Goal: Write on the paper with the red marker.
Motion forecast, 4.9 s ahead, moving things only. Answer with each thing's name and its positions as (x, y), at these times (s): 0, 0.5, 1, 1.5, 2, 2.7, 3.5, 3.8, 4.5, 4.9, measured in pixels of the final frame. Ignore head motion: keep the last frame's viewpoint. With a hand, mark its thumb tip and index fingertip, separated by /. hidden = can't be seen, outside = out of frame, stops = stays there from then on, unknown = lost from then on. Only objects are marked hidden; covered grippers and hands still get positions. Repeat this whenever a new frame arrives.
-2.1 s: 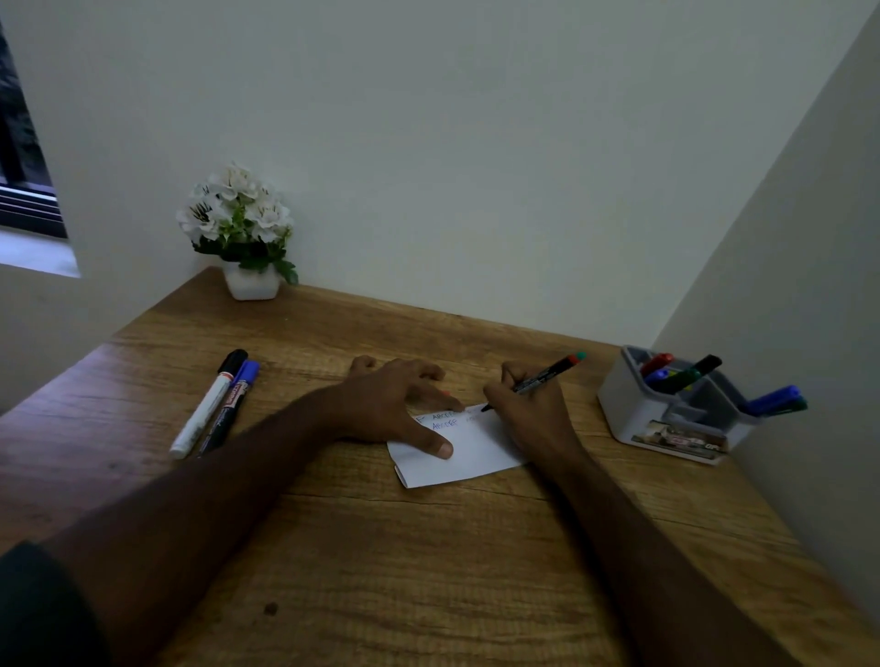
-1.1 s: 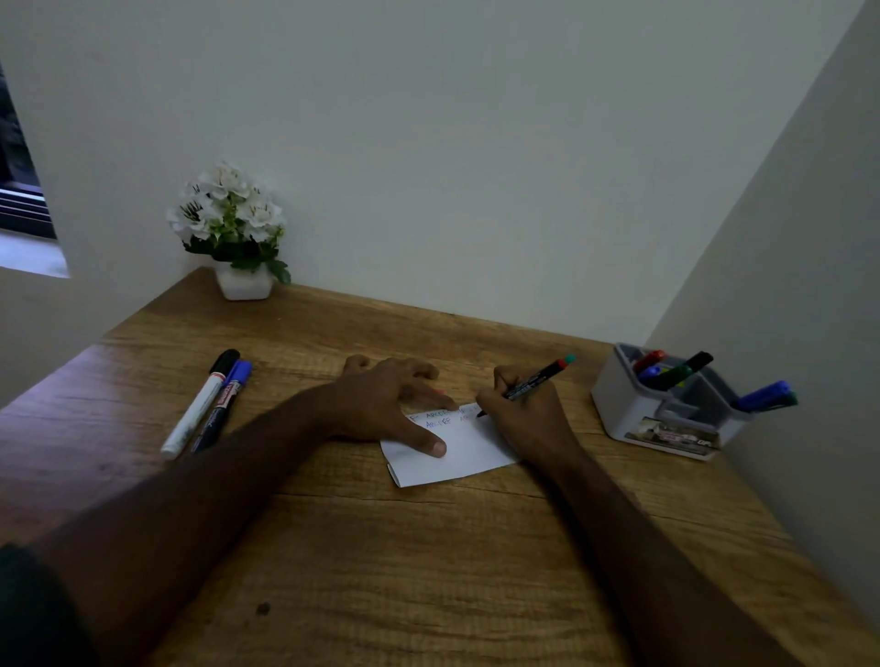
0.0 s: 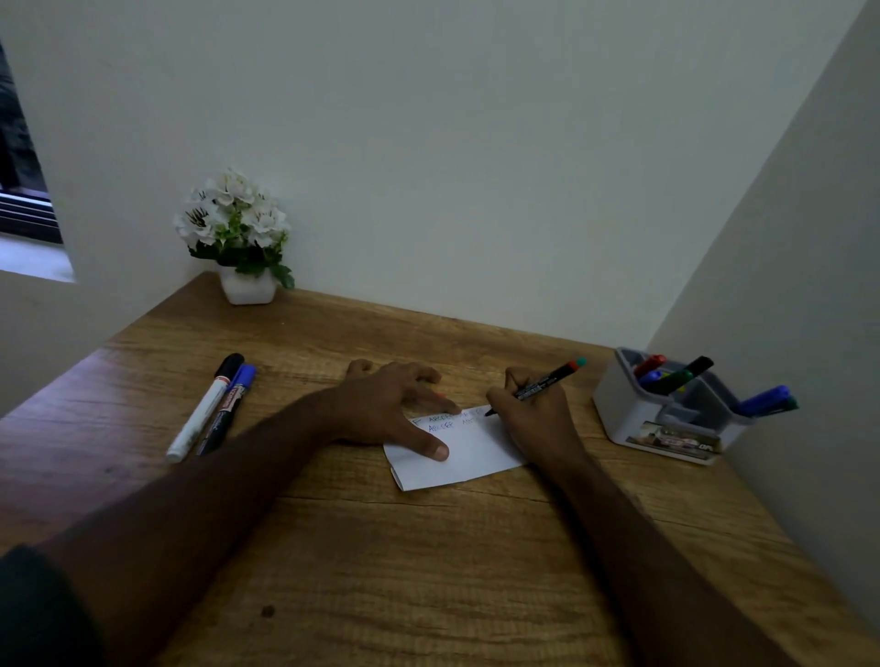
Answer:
red marker with black barrel: (538, 386) (541, 386) (536, 389) (534, 387) (546, 384) (547, 384) (536, 379) (548, 382) (795, 318) (793, 370)
red marker cap: hidden hidden hidden hidden hidden (442, 373) (470, 384) (487, 381) (855, 325) (813, 352)
left hand: (449, 448)/(458, 404) (448, 447)/(458, 402) (448, 448)/(457, 405) (448, 449)/(456, 405) (448, 445)/(456, 402) (444, 368)/(450, 362) (464, 381)/(466, 395) (476, 376)/(481, 387) (638, 367)/(622, 368) (658, 371)/(643, 376)
right hand: (492, 396)/(509, 407) (498, 398)/(509, 412) (492, 398)/(508, 411) (492, 398)/(507, 409) (501, 393)/(511, 408) (510, 376)/(510, 387) (490, 373)/(501, 389) (491, 379)/(497, 383) (811, 313)/(803, 310) (772, 362)/(785, 365)

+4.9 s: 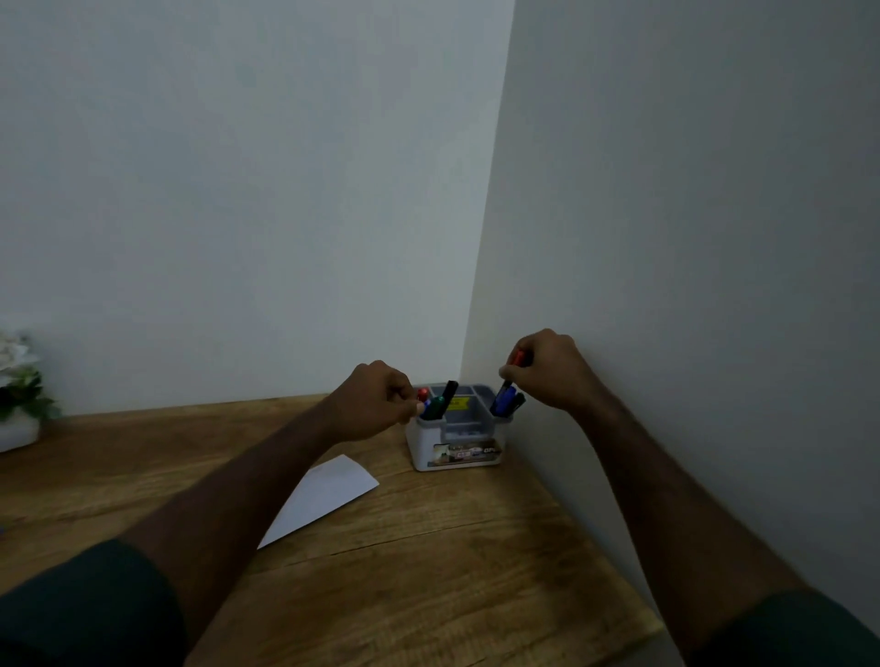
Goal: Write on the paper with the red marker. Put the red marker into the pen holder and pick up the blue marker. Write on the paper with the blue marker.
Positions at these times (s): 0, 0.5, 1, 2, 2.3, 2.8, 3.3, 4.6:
red marker with black barrel: (510, 374) hidden hidden hidden hidden (490, 401) stops
red marker cap: (517, 358) hidden hidden hidden hidden (495, 393) stops
blue marker with black barrel: outside outside outside (112, 461) (239, 467) (303, 413) (307, 444) (340, 458)
blue marker cap: outside outside outside (110, 453) (234, 460) (239, 464) hidden hidden
left hand: (420, 403)/(413, 410) (349, 416)/(341, 422) outside (48, 452)/(75, 458) (223, 465)/(235, 452) (226, 458)/(228, 464) (271, 543)/(284, 487) (264, 549)/(276, 483)
right hand: (502, 371)/(511, 371) (415, 349)/(423, 358) (46, 513)/(62, 513) (97, 461)/(120, 467) (219, 470)/(244, 467) (310, 422)/(284, 408) (289, 440)/(302, 442) (307, 468)/(317, 484)

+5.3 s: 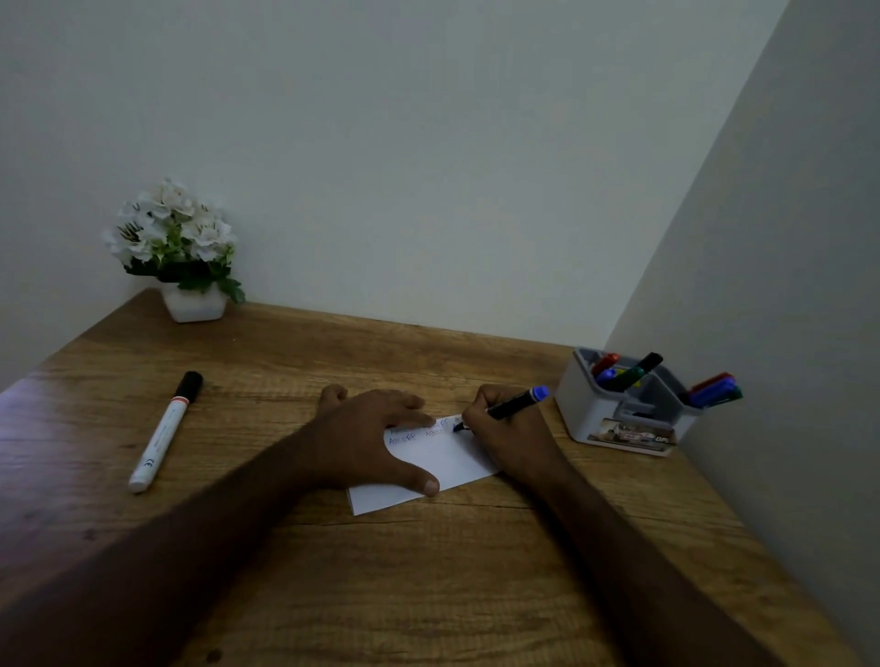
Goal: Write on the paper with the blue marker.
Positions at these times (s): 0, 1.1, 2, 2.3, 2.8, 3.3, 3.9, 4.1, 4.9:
blue marker with black barrel: (506, 408) (514, 404) (519, 403) (517, 402) (520, 402) (523, 401) (528, 399) (536, 399) (528, 399)
right hand: (466, 409)/(472, 426) (470, 407)/(479, 424) (478, 405)/(488, 420) (476, 403)/(482, 419) (480, 401)/(487, 417) (482, 399)/(495, 418) (485, 400)/(498, 416) stops

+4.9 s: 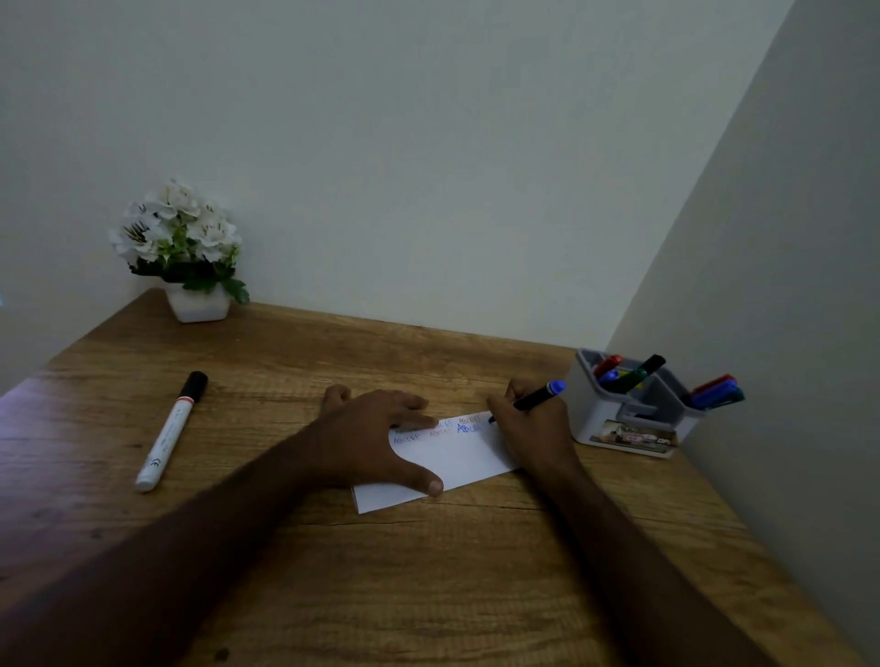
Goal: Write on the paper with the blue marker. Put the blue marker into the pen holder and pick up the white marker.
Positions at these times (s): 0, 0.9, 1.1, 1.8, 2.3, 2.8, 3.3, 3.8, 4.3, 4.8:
blue marker with black barrel: (531, 400) (511, 399) (507, 400) (507, 398) (517, 371) (663, 301) (722, 368) (702, 381) (683, 392) (683, 392)
blue marker cap: hidden (409, 391) (419, 390) (442, 407) (454, 383) (717, 347) (762, 337) (726, 363) (694, 385) (694, 385)
white marker: (168, 436) (168, 436) (168, 436) (168, 436) (168, 436) (168, 436) (168, 436) (168, 436) (168, 436) (163, 397)
black marker cap: (194, 385) (194, 385) (194, 385) (194, 385) (194, 385) (194, 385) (194, 385) (194, 385) (181, 382) (168, 379)
left hand: (443, 480)/(437, 416) (403, 394)/(413, 374) (414, 393)/(423, 376) (442, 411)/(447, 407) (450, 390)/(454, 379) (577, 358)/(568, 360) (637, 354)/(621, 358) (597, 350)/(587, 352) (309, 358)/(297, 371) (127, 367)/(139, 369)
right hand: (494, 399)/(502, 415) (486, 393)/(485, 401) (482, 392)/(484, 403) (475, 387)/(496, 405) (486, 382)/(483, 375) (663, 325)/(675, 317) (700, 351)/(736, 349) (665, 308)/(669, 322) (336, 349)/(338, 345) (173, 399)/(187, 384)

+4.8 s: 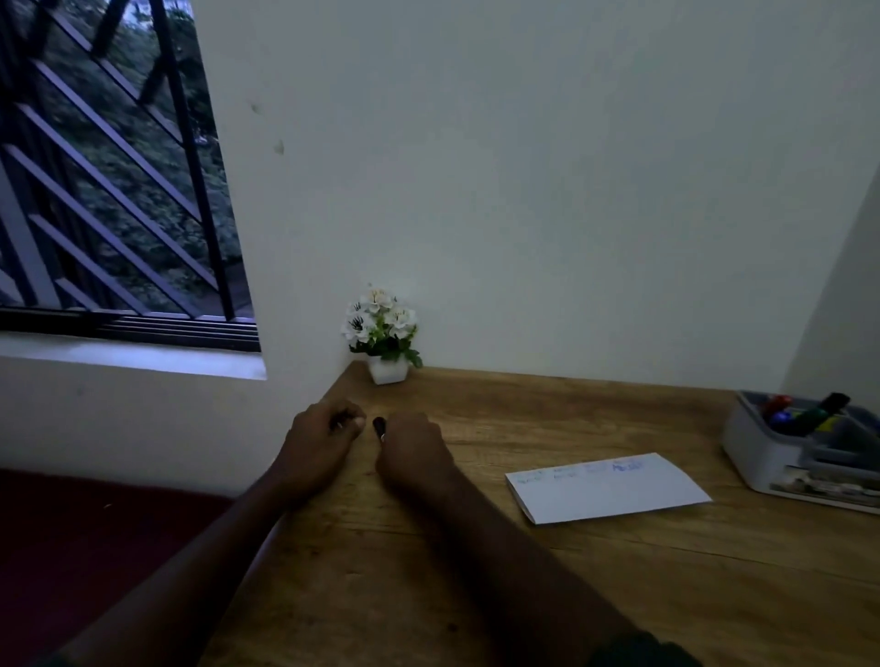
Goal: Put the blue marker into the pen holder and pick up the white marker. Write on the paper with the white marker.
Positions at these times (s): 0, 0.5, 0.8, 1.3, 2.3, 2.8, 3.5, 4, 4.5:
white marker: (382, 439) (463, 425) (516, 416) (613, 400) (594, 471) stops
black marker cap: (380, 426) (552, 426) (540, 420) (527, 441) (534, 453) stops
left hand: (360, 417)/(366, 418) (542, 414)/(554, 405) (561, 429)/(572, 418) (532, 441)/(543, 435) (547, 517)/(555, 463) (535, 488)/(555, 459) stops
right hand: (388, 440)/(393, 429) (552, 431)/(556, 427) (553, 429)/(558, 424) (616, 414)/(589, 396) (547, 482)/(558, 482) (549, 477)/(569, 486) (546, 477)/(566, 486) (551, 472)/(566, 482) (548, 470)/(561, 479)

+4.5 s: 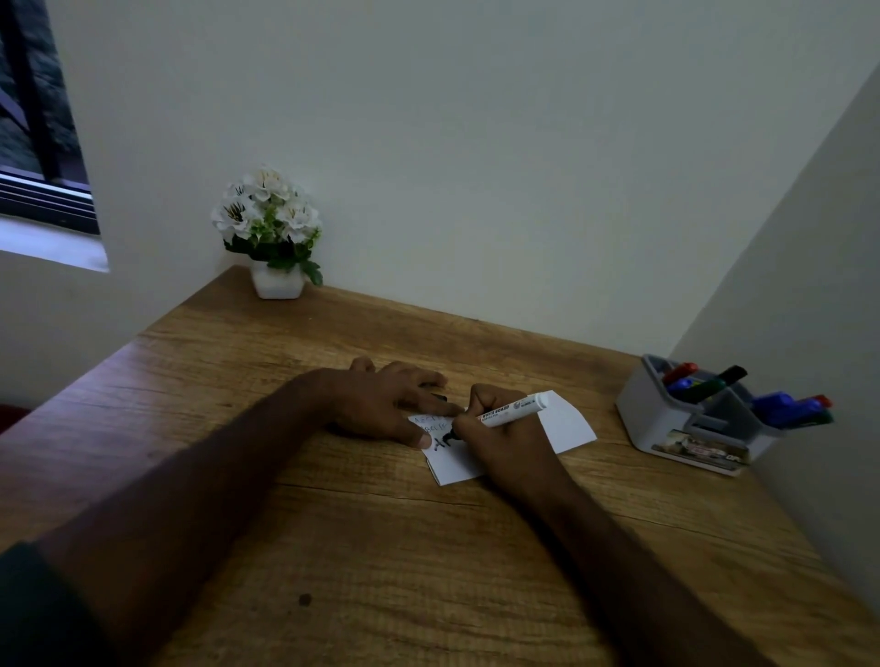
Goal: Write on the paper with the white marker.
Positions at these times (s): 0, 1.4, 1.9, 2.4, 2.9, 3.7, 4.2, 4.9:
white marker: (500, 415) (512, 417) (524, 413) (528, 412) (530, 411) (537, 416) (539, 414) (553, 412)
right hand: (451, 417)/(464, 427) (464, 421)/(482, 435) (474, 410)/(489, 426) (475, 411)/(494, 428) (476, 413)/(496, 431) (489, 416)/(511, 432) (488, 414)/(507, 427) (506, 410)/(526, 426)

